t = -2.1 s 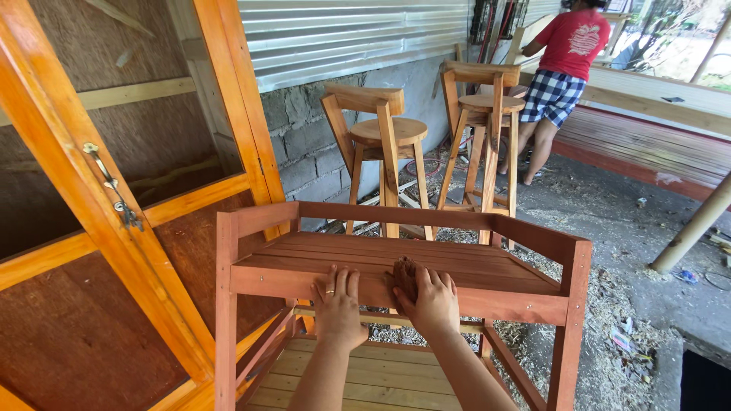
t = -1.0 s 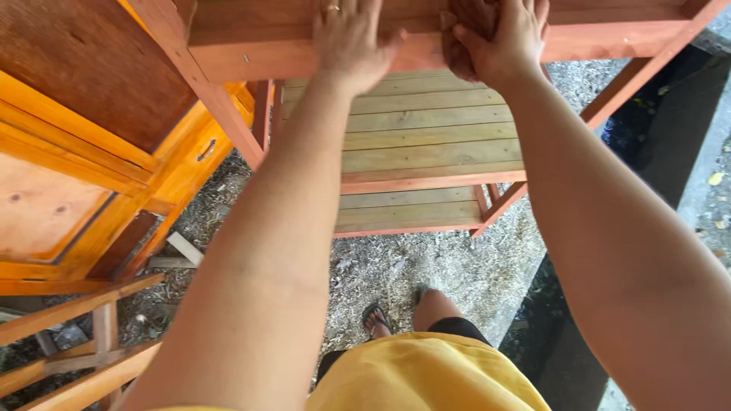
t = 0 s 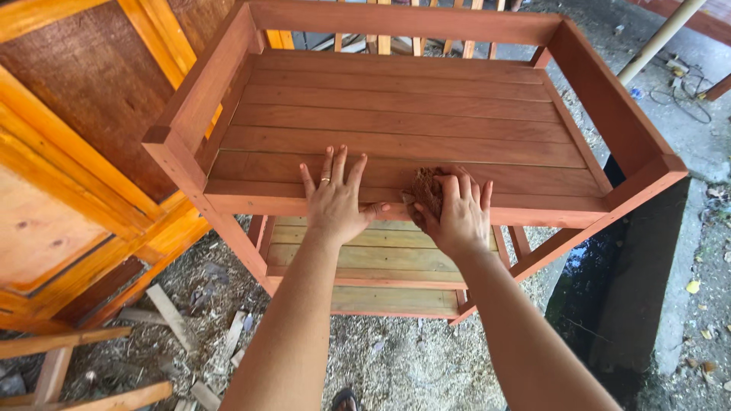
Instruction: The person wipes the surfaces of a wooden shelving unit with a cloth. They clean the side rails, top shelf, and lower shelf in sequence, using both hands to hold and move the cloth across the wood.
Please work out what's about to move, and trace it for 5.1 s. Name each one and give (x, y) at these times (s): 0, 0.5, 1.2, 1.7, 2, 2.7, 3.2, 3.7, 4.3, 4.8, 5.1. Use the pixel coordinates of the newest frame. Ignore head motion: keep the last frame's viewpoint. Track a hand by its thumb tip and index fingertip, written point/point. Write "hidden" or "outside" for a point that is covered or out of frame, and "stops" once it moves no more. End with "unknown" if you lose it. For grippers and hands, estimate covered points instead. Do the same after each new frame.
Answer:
brown cloth rag: (426, 196) (422, 243) (421, 236) (402, 252) (366, 297) (304, 278) (402, 302) (455, 260) (481, 238) (463, 226) (491, 199)
left hand: (390, 209)/(362, 154) (385, 256)/(356, 203) (383, 254)/(361, 199) (380, 282)/(363, 247) (337, 267)/(352, 274) (284, 271)/(294, 244) (384, 283)/(386, 241) (461, 220)/(455, 216) (475, 223)/(482, 229) (500, 187)/(482, 157) (440, 140)/(433, 137)
right hand: (417, 208)/(439, 180) (413, 254)/(432, 221) (416, 249)/(435, 211) (397, 251)/(408, 223) (355, 290)/(364, 267) (328, 303)/(348, 276) (435, 281)/(439, 269) (492, 230)/(484, 224) (605, 177)/(586, 169) (535, 191)/(502, 196) (633, 157)/(609, 151)

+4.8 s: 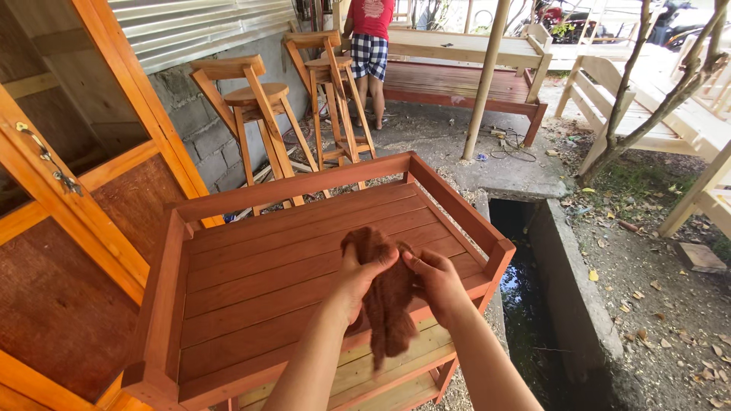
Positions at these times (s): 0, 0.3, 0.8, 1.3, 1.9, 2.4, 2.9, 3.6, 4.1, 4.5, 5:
brown cloth rag: (384, 288) (394, 262) (366, 206) (363, 306) (358, 267) (332, 202) (338, 290) (333, 288) (340, 281) (343, 293) (334, 291)
left hand: (391, 251)/(376, 237) (345, 235)/(341, 235) (307, 200)/(278, 156) (313, 335)/(319, 310) (298, 263)/(287, 259) (265, 196)/(259, 178) (291, 311)/(284, 301) (276, 296)/(276, 302) (272, 273)/(274, 276) (280, 286)/(274, 284) (313, 313)/(301, 292)
right hand: (417, 246)/(402, 258) (454, 208)/(443, 208) (436, 171)/(450, 163) (426, 295)/(421, 297) (409, 243)/(414, 243) (410, 171)/(405, 169) (388, 277)/(393, 264) (398, 277)/(396, 270) (381, 246)/(377, 245) (384, 258)/(390, 250) (356, 276)/(358, 274)

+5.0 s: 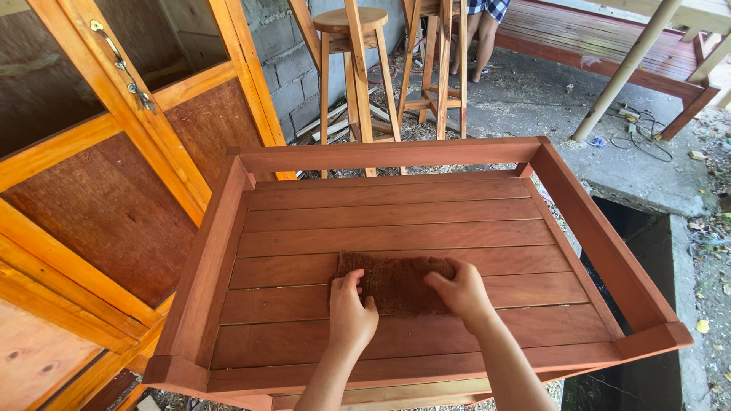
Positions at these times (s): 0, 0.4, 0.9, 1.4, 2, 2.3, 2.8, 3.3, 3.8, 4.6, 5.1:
brown cloth rag: (397, 283) (385, 251) (416, 280) (296, 271) (363, 272) (594, 299) (314, 283) (607, 286) (333, 257) (386, 259) (381, 255)
left hand: (368, 300)/(360, 273) (346, 254)/(390, 251) (403, 263)/(397, 250) (275, 307)/(265, 287) (315, 316)/(310, 293) (349, 309)/(347, 290) (307, 307)/(298, 285) (335, 296)/(326, 271) (320, 289)/(301, 257) (351, 265)/(337, 241) (374, 305)/(369, 278)
right hand: (428, 275)/(429, 270) (395, 232)/(386, 214) (447, 256)/(465, 245) (297, 305)/(299, 256) (357, 313)/(353, 289) (544, 305)/(556, 287) (335, 327)/(316, 307) (581, 295)/(593, 280) (364, 286)/(344, 263) (385, 300)/(373, 265) (380, 297)/(372, 261)

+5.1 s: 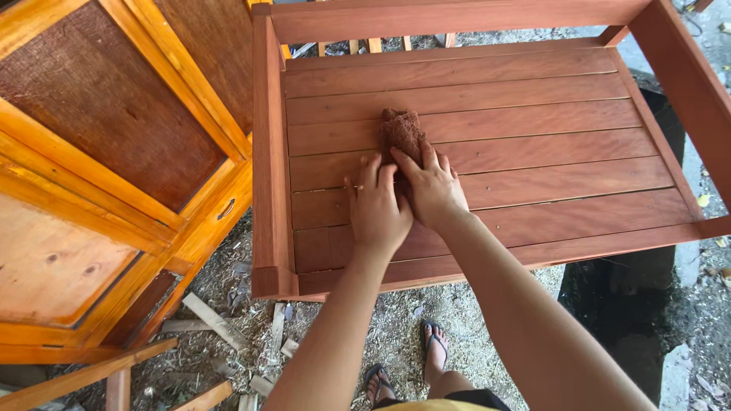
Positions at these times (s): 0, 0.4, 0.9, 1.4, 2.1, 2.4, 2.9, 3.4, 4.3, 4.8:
brown cloth rag: (402, 139) (450, 190) (473, 188) (431, 164) (410, 50) (415, 32) outside (396, 180) stops
left hand: (398, 192)/(392, 165) (400, 214)/(392, 195) (378, 212)/(369, 193) (390, 219)/(380, 194) (396, 86)/(383, 63) (386, 196)/(389, 181) (383, 209)/(373, 197) (374, 200)/(366, 189) stops
right hand: (403, 184)/(393, 147) (451, 219)/(454, 190) (461, 227)/(464, 200) (415, 200)/(419, 170) (411, 65)/(414, 44) (415, 44)/(418, 28) outside (399, 200)/(405, 177) (390, 192)/(396, 176) (390, 191)/(396, 175)

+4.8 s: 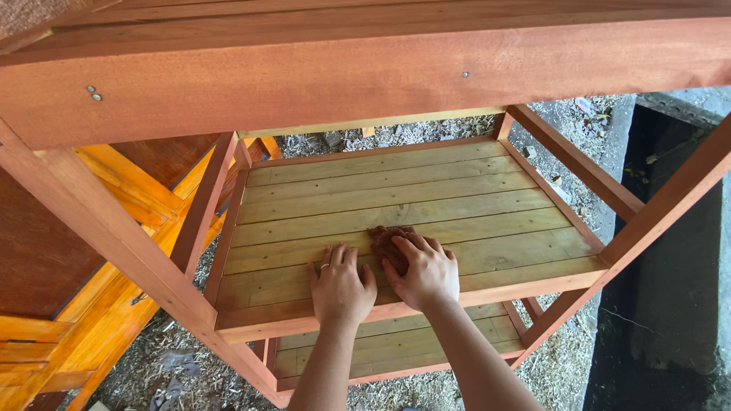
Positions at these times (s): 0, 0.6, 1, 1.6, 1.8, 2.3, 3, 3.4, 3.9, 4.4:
brown cloth rag: (389, 247) (392, 245) (392, 246) (385, 245) (378, 247) (511, 220) (529, 225) (387, 258) (388, 254) (395, 244)
left hand: (363, 268)/(352, 251) (367, 270)/(355, 251) (381, 279)/(367, 258) (375, 272)/(364, 250) (368, 266)/(354, 243) (357, 271)/(345, 249) (354, 268)/(342, 248) (356, 272)/(346, 250) (362, 273)/(348, 250) (364, 274)/(349, 249)
right hand: (386, 261)/(396, 237) (390, 261)/(399, 238) (389, 266)/(398, 240) (382, 260)/(387, 240) (376, 265)/(371, 243) (510, 229)/(512, 216) (525, 234)/(522, 222) (395, 269)/(387, 260) (398, 263)/(392, 257) (399, 259)/(399, 252)

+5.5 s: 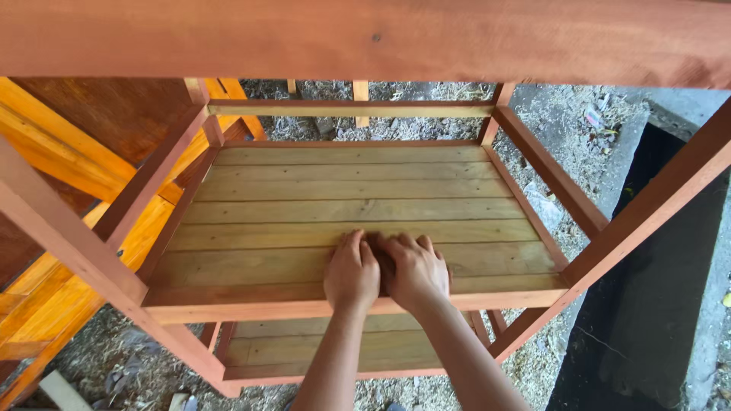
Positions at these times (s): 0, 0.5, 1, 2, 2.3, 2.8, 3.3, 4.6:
brown cloth rag: (383, 257) (394, 291) (383, 260) (481, 221) (477, 252) (479, 245) (488, 253) (452, 236)
left hand: (363, 245)/(361, 234) (365, 253)/(361, 241) (365, 251)/(359, 239) (442, 273)/(431, 242) (438, 274)/(430, 246) (437, 276)/(430, 248) (436, 276)/(428, 248) (423, 276)/(414, 246)
right hand: (386, 265)/(381, 245) (394, 293)/(391, 286) (396, 275)/(385, 257) (484, 226)/(486, 213) (483, 272)/(481, 249) (486, 258)/(484, 243) (495, 256)/(495, 239) (458, 246)/(457, 228)

